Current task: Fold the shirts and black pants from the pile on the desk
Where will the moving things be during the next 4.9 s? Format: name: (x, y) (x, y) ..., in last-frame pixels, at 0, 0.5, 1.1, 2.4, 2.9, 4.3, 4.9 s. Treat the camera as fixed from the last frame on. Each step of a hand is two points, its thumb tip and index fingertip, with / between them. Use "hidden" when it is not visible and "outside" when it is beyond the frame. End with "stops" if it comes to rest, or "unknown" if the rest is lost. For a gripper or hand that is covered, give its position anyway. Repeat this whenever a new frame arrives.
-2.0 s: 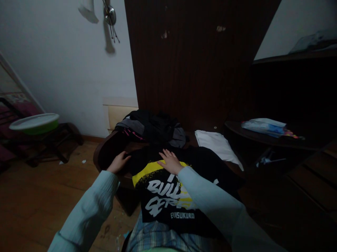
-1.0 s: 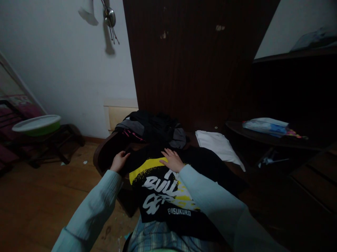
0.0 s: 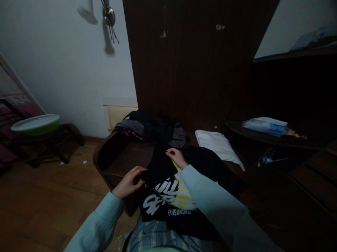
left hand: (143, 182)/(148, 172) (133, 179)/(137, 176) (135, 176)/(137, 174) (139, 168)/(146, 165) (142, 180)/(149, 168) (141, 164)/(148, 161) (155, 155)/(150, 155)
right hand: (166, 153)/(167, 155) (165, 159)/(162, 158) (163, 158)/(160, 157) (160, 150)/(158, 150) (159, 152)/(161, 146) (163, 178)/(158, 167) (164, 177)/(158, 167)

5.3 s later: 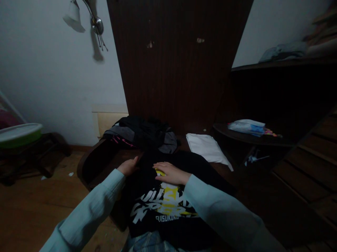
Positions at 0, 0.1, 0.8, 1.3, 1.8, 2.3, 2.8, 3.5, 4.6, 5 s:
left hand: (139, 167)/(140, 160) (140, 166)/(142, 159) (155, 169)/(156, 161) (153, 165)/(154, 157) (154, 165)/(154, 157) (149, 166)/(149, 157) (152, 165)/(150, 156) (179, 160)/(181, 158) (171, 163)/(177, 156) (172, 162)/(177, 158)
right hand: (157, 178)/(152, 168) (165, 170)/(161, 163) (171, 172)/(170, 162) (165, 150)/(166, 148) (185, 150)/(184, 150) (197, 166)/(202, 166) (204, 164)/(209, 164) (197, 162)/(196, 157) (191, 192)/(191, 195) (192, 201)/(189, 200)

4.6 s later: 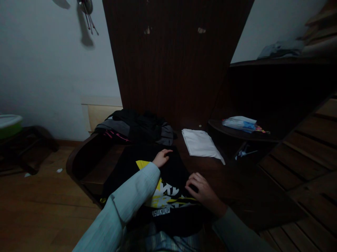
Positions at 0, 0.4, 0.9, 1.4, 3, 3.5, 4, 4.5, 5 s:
black T-shirt with white and yellow print: (162, 189) (163, 189) (163, 189) (163, 190) (156, 190) (157, 189) (169, 186) (167, 189) (163, 191)
right hand: (186, 186)/(186, 188) (187, 194)/(184, 193) (193, 196)/(191, 197) (187, 192)/(182, 180) (185, 169)/(182, 167) (171, 153)/(174, 152) (189, 146)/(189, 144) (171, 145)/(171, 144) (150, 157)/(148, 156)

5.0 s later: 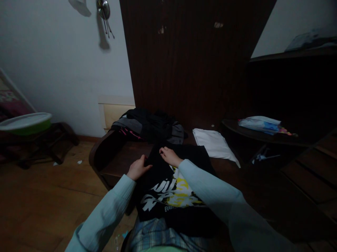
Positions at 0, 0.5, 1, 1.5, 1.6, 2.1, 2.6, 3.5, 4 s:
black T-shirt with white and yellow print: (174, 189) (172, 189) (175, 190) (182, 188) stops
left hand: (151, 166)/(147, 160) (151, 171)/(149, 166) (145, 191)/(148, 183) (171, 201)/(174, 195) (172, 202)/(174, 197) (176, 214)/(178, 205) (174, 177)/(175, 175) (169, 208)/(180, 196) (171, 216)/(181, 204)
right hand: (161, 155)/(159, 154) (155, 151)/(157, 150) (158, 148)/(158, 149) (170, 151)/(171, 150) stops

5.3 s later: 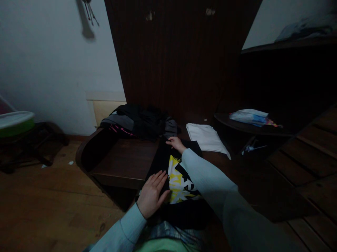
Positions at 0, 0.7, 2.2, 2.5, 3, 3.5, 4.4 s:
left hand: (168, 190)/(169, 176) (168, 160)/(167, 150) (167, 151)/(171, 147) (169, 144)/(168, 135) (178, 144)/(176, 141) (180, 149)/(183, 145) (176, 145)/(179, 143)
right hand: (165, 144)/(167, 143) (199, 150)/(202, 153) (177, 159)/(175, 155) (179, 156)/(179, 152) (182, 155)/(181, 151) (183, 152)/(182, 149) (202, 193)/(210, 194)

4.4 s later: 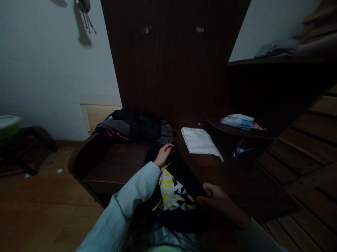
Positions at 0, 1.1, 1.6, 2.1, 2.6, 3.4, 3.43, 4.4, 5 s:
black T-shirt with white and yellow print: (171, 189) (167, 185) (165, 190) (167, 190) (166, 187) (164, 189) (164, 189) (162, 186) (165, 168)
left hand: (172, 148)/(175, 146) (171, 146)/(168, 141) (166, 150)/(167, 145) (161, 149)/(167, 145) (162, 150)/(161, 151) (159, 154)/(159, 158) (158, 154)/(159, 158) (155, 146)/(156, 149) (164, 130)/(162, 118)
right hand: (198, 194)/(205, 195) (183, 219)/(177, 208) (174, 194)/(176, 194) (176, 160)/(181, 163) (169, 160)/(166, 157) (170, 160)/(166, 158) (170, 159)/(166, 158) (173, 149)/(174, 147) (169, 122)/(171, 117)

